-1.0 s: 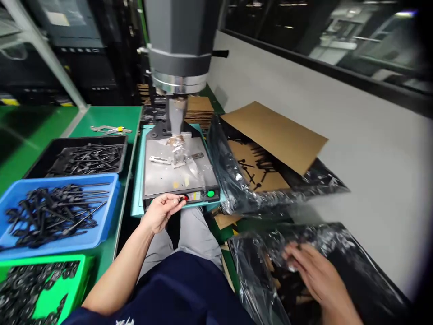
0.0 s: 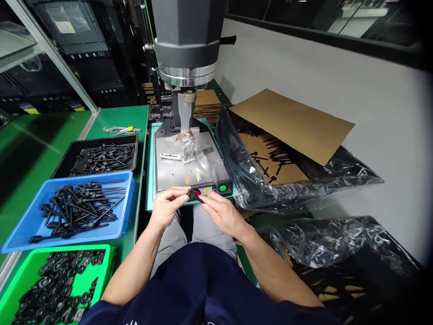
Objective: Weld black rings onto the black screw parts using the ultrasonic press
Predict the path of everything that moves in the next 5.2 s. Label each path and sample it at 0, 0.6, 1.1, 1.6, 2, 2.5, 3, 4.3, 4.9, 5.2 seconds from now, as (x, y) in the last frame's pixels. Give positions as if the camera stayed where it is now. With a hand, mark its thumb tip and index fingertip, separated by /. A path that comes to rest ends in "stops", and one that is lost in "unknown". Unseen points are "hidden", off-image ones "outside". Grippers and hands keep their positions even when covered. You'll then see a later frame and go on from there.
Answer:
black screw part: (202, 201) (203, 204) (189, 166) (186, 147) stops
black ring: (189, 193) (193, 185) hidden hidden hidden hidden hidden hidden hidden hidden
clear plastic film: (192, 151) (192, 151) (185, 144) (190, 140) (187, 142) (192, 143) (190, 146) (187, 146) stops
left hand: (189, 197)/(187, 194) (192, 186)/(189, 183) (174, 151)/(174, 146) (178, 142)/(175, 136) (175, 141)/(173, 136) (184, 155)/(182, 148) (193, 164)/(189, 155) (173, 126)/(169, 129) (164, 131)/(160, 135) (156, 178)/(146, 173)
right hand: (204, 205)/(194, 198) (193, 190)/(189, 188) (187, 153)/(188, 150) (184, 135)/(186, 131) (185, 132)/(182, 132) (203, 128)/(204, 124) (206, 149)/(203, 147) (212, 145)/(209, 142) (210, 175)/(212, 170) (232, 187)/(236, 182)

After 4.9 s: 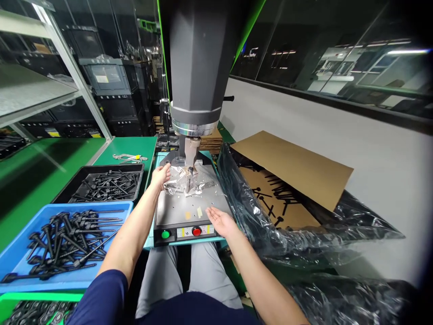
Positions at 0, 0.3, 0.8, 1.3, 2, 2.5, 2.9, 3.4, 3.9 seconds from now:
black screw part: (189, 181) (189, 181) (189, 181) (189, 181) (189, 181) (189, 181) (189, 181) (187, 181) (182, 212)
left hand: (171, 164)/(166, 167) (157, 211)/(147, 204) (162, 230)/(154, 220) (162, 232)/(154, 220) (167, 210)/(164, 203) (175, 184)/(167, 179) (181, 175)/(179, 174) (183, 170)/(172, 164) (168, 186)/(161, 180)
right hand: (212, 212)/(214, 206) (236, 228)/(240, 222) (226, 227)/(236, 220) (230, 229)/(236, 222) (225, 224)/(225, 219) (185, 213)/(181, 212) (187, 191)/(185, 180) (190, 169)/(190, 167) (184, 210)/(183, 203)

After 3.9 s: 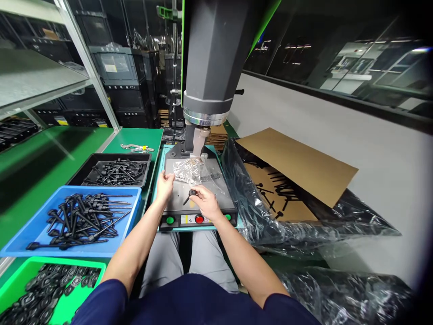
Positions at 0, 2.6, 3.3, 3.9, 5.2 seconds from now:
black screw part: hidden (259, 191) (207, 212) (208, 216) (198, 198)
black ring: hidden (126, 244) (184, 214) (186, 216) hidden
clear plastic film: (189, 172) (202, 172) (202, 172) (202, 172) (196, 172)
left hand: (175, 175)/(167, 169) (126, 249)/(119, 239) (188, 221)/(183, 209) (186, 221)/(186, 214) (183, 159)/(184, 167)
right hand: (190, 196)/(189, 190) (256, 191)/(259, 189) (207, 212)/(211, 209) (207, 216)/(211, 214) (193, 184)/(193, 182)

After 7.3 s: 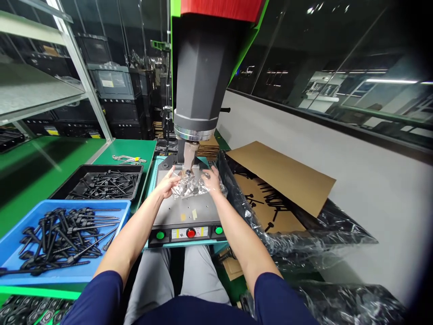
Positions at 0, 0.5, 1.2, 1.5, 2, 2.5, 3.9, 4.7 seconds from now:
left hand: (181, 178)/(174, 167) (184, 177)/(176, 167) (168, 182)/(163, 179) (156, 228)/(145, 218) (159, 234)/(150, 224) (158, 233)/(151, 225) (156, 225)/(148, 219) (187, 169)/(182, 172)
right hand: (203, 175)/(203, 171) (200, 201)/(198, 197) (223, 221)/(222, 216) (220, 229)/(230, 219) (220, 230)/(229, 220) (220, 231)/(229, 220) (220, 230)/(228, 220) (177, 212)/(173, 202)

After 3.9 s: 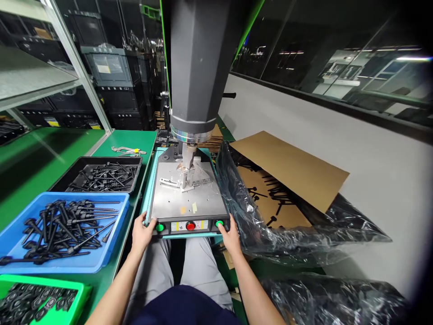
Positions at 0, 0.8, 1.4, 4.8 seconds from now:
left hand: (155, 217)/(148, 211) (187, 162)/(181, 164) (183, 159)/(178, 151) (173, 237)/(170, 230)
right hand: (220, 223)/(229, 213) (176, 205)/(172, 195) (188, 165)/(187, 162) (312, 307)/(310, 306)

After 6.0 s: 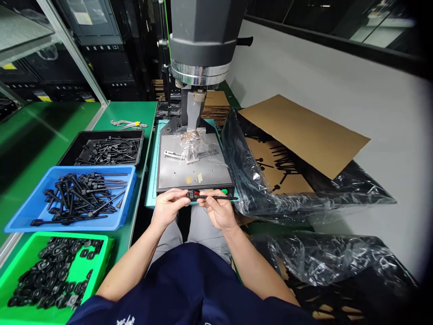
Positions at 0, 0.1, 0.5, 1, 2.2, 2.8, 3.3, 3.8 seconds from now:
black screw part: (210, 197) (210, 198) (209, 200) (205, 206) (190, 148) stops
black ring: (188, 194) (188, 195) (189, 193) (187, 185) hidden hidden hidden hidden
left hand: (190, 200)/(188, 193) (189, 200)/(187, 193) (188, 198)/(187, 192) (187, 190)/(189, 183) (186, 139)/(182, 136) (182, 136)/(178, 133) (180, 149)/(172, 141) (186, 155)/(176, 144)
right hand: (208, 198)/(208, 196) (207, 198)/(208, 196) (207, 202)/(208, 198) (199, 205)/(199, 198) (195, 138)/(194, 132) (191, 135)/(191, 135) (202, 145)/(203, 140) (227, 145)/(231, 138)

